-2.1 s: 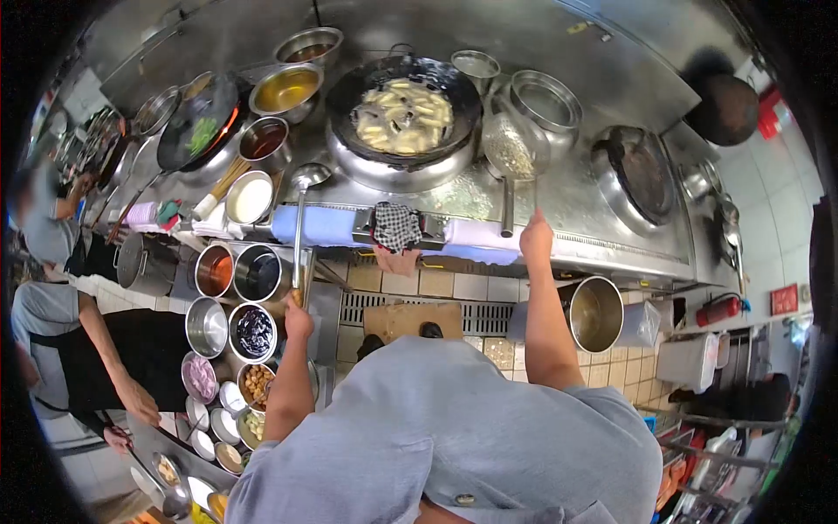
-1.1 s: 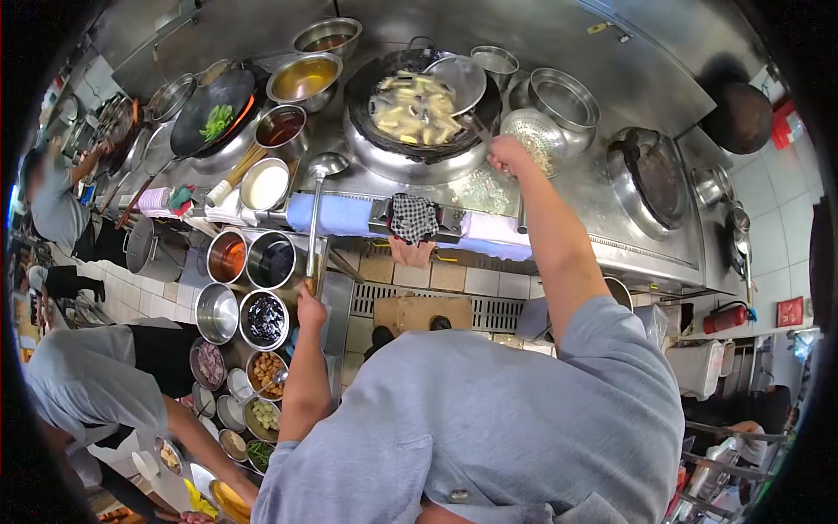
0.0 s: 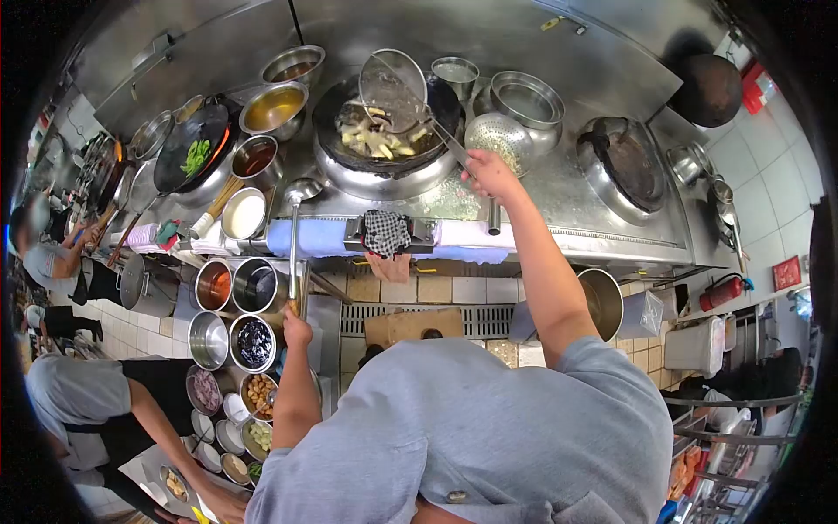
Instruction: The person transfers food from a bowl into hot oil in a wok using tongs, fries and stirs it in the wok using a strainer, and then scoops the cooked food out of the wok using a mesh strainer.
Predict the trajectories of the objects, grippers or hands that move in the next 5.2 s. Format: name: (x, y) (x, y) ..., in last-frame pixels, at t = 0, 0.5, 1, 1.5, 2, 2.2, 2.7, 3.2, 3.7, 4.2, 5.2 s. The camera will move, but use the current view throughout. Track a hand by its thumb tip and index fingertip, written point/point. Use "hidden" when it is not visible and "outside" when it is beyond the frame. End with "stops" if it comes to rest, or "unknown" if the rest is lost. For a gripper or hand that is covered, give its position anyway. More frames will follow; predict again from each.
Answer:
wire mesh strainer: (394, 90) (437, 73) (385, 94) (371, 96) (400, 76) (419, 81) (502, 116) (385, 113) (472, 83) (510, 69) (369, 114)
eggplant pieces: (380, 132) (387, 125) (370, 126) (370, 124) (374, 127) (377, 126) (377, 126) (360, 136) (381, 123) (381, 123) (373, 131)
right hand: (471, 163)/(460, 159) (478, 128)/(478, 124) (425, 148)/(425, 146) (428, 166)/(424, 164) (451, 168)/(449, 162) (469, 171)/(467, 163) (518, 213)/(519, 203) (441, 188)/(440, 179) (532, 180)/(531, 171) (544, 182)/(543, 171) (439, 178)/(433, 174)

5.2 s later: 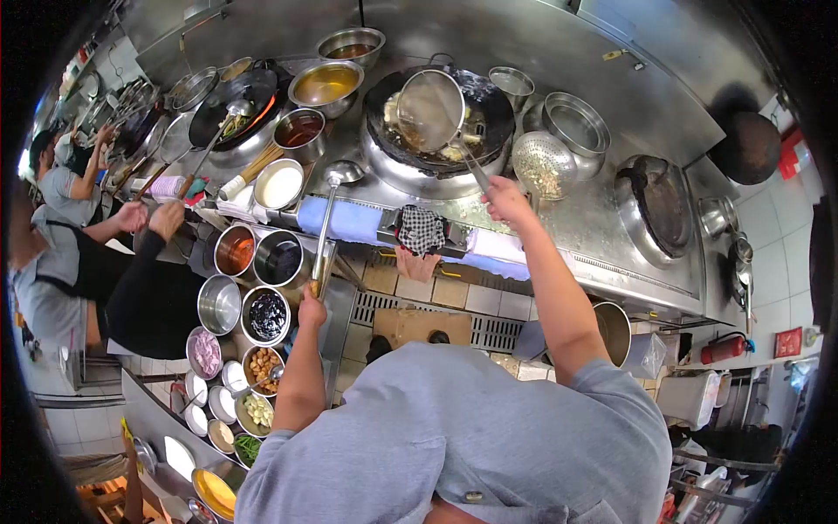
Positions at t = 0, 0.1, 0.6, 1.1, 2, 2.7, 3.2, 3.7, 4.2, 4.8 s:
wire mesh strainer: (431, 110) (429, 108) (439, 115) (437, 120) (571, 97) (441, 102) (422, 103) (436, 99) (426, 114) (585, 155)
eggplant pieces: (432, 128) (434, 127) (439, 128) (433, 125) (444, 115) (446, 132) (441, 124) (440, 127) (445, 128) (446, 118)
right hand: (489, 188)/(483, 183) (479, 188)/(474, 183) (499, 195)/(495, 187) (491, 196)/(488, 186) (573, 201)/(574, 194) (494, 197)/(490, 189) (469, 194)/(465, 179) (477, 195)/(474, 184) (466, 191)/(465, 183) (590, 232)/(593, 227)

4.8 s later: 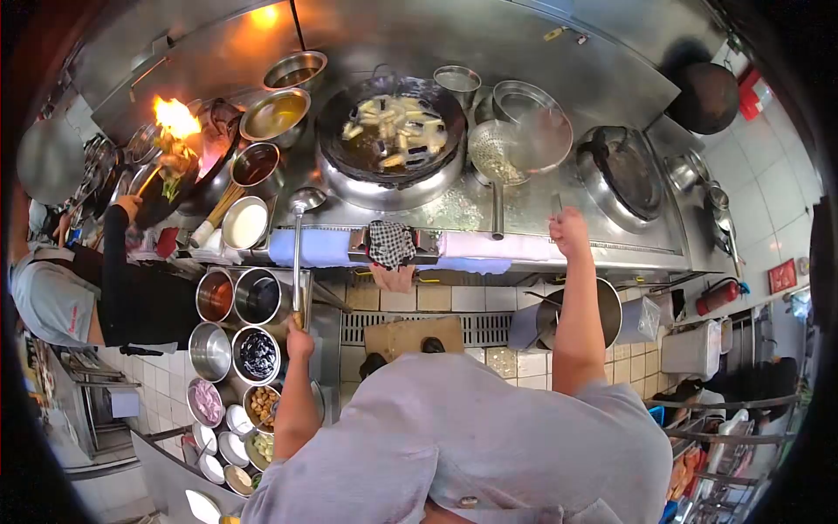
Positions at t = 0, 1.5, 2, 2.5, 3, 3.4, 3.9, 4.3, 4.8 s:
wire mesh strainer: (538, 139) (391, 112) (389, 99) (427, 104) (381, 123) (388, 104) (454, 103) (501, 151) (441, 101)
eggplant pieces: (394, 130) (380, 143) (386, 147) (388, 138) (373, 140) (392, 142) stops
left hand: (303, 332)/(289, 314) (303, 330)/(289, 315) (305, 330)/(289, 315) (341, 352)/(327, 335) (350, 407)/(352, 403) (349, 380)/(349, 375) (348, 387)/(348, 385) (378, 358)/(374, 356) (439, 299)/(435, 277)
right hand: (557, 214)/(559, 208) (444, 183)/(441, 184) (469, 178)/(466, 172) (471, 165)/(468, 166) (445, 180)/(444, 181) (459, 170)/(456, 166) (514, 195)/(508, 187) (531, 235)/(536, 216) (504, 203)/(499, 174)

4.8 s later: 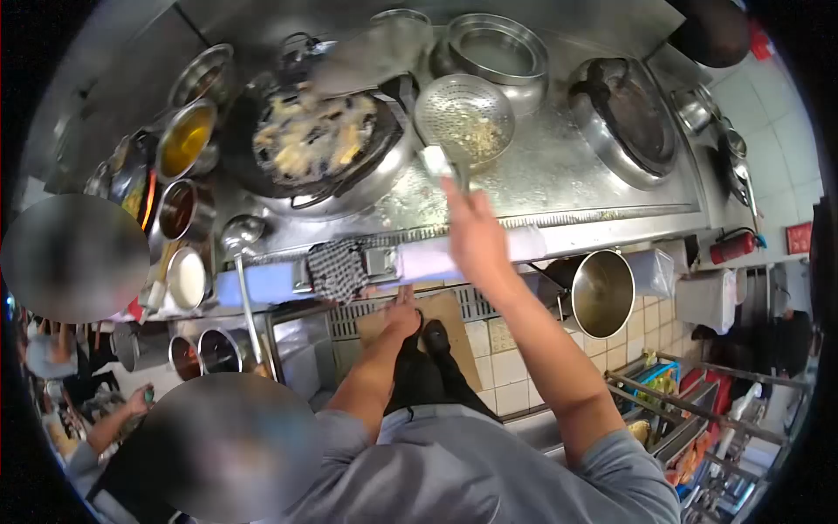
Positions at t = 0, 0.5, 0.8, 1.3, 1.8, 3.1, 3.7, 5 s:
wire mesh strainer: (367, 65) (321, 123) stops
steel ladle with wooden handle: (241, 275) (241, 275) (289, 260) (409, 227) (551, 196) (551, 91) (518, 140) (520, 150)
perforated steel skimmer: (463, 121) (463, 121) (463, 121) (463, 121) (463, 121) (510, 110) (497, 95) (529, 95)
pale food scraps: (473, 136) (473, 136) (473, 136) (473, 136) hidden (516, 127) (495, 118) (506, 127)
left hand: (414, 313)/(406, 287) (372, 341)/(366, 327) (363, 302)/(358, 286) (328, 358)/(330, 343) (510, 270)/(492, 243) (510, 225)/(520, 214) (497, 199)/(502, 191) (506, 199)/(515, 192)
right hand: (464, 226)/(451, 183) (415, 310)/(410, 285) (484, 370)/(482, 363) (513, 414)/(510, 402) (597, 402)/(606, 383) (621, 207)/(626, 180) (581, 231)/(582, 207) (599, 240)/(600, 216)

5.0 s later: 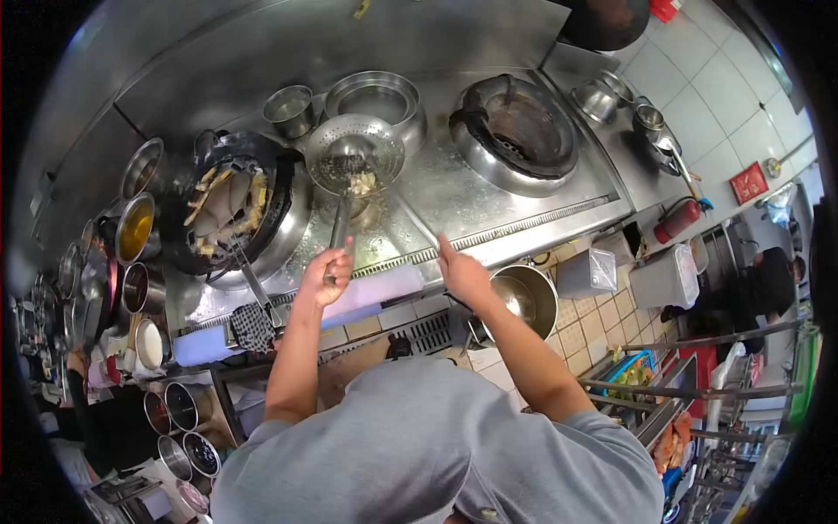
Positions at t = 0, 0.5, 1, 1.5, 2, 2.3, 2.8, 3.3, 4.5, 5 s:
steel ladle with wooden handle: (393, 196) (394, 214) (400, 162) (387, 159) (395, 182) (400, 193) (464, 203) (679, 350) (736, 288) (701, 270)
perforated steel skimmer: (355, 155) (349, 166) (337, 117) (334, 167) (346, 153) (338, 147) (348, 192) (334, 185) stops
pale food scraps: (361, 182) (357, 198) (343, 150) (360, 97) (368, 133) (379, 154) (384, 135) (637, 285) (709, 282) (680, 265)
left hand: (339, 251)/(349, 242) (346, 257)/(353, 251) (340, 234)/(342, 231) (328, 278)/(334, 268) (329, 262)/(324, 242) (322, 270)/(318, 258) (336, 272)/(349, 266) (437, 287)/(455, 288) (624, 285)/(621, 283) (614, 348)/(609, 351)
right hand: (447, 263)/(448, 241) (469, 281)/(467, 257) (452, 247)/(452, 231) (470, 254)/(441, 247) (481, 280)/(443, 268) (450, 279)/(437, 272) (517, 300)/(491, 291) (648, 396)/(646, 387) (726, 312)/(723, 308) (681, 293)/(681, 296)

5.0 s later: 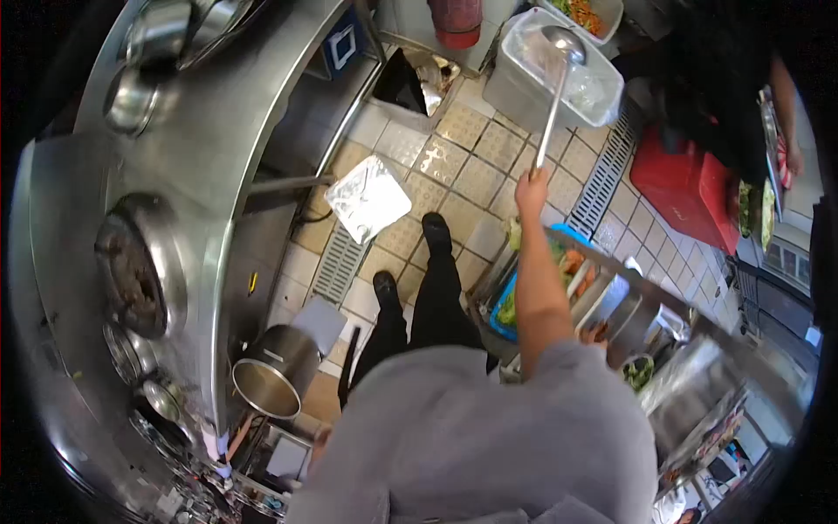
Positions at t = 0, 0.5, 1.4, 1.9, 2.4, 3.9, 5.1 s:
steel ladle with wooden handle: (558, 94) (558, 85) (227, 492) (226, 513) (223, 505) (212, 498) (212, 498)
left hand: (330, 428)/(331, 428) (339, 432)/(340, 427) (360, 465)/(360, 459) (336, 480)/(335, 476) (346, 480)/(350, 479) (268, 481)/(267, 477) (285, 485)/(284, 481)
right hand: (528, 169)/(535, 173) (514, 142)/(515, 154) (265, 477)/(265, 472) (248, 504)/(244, 500) (232, 502)/(227, 499) (155, 471)/(152, 467) (179, 459)/(178, 457)

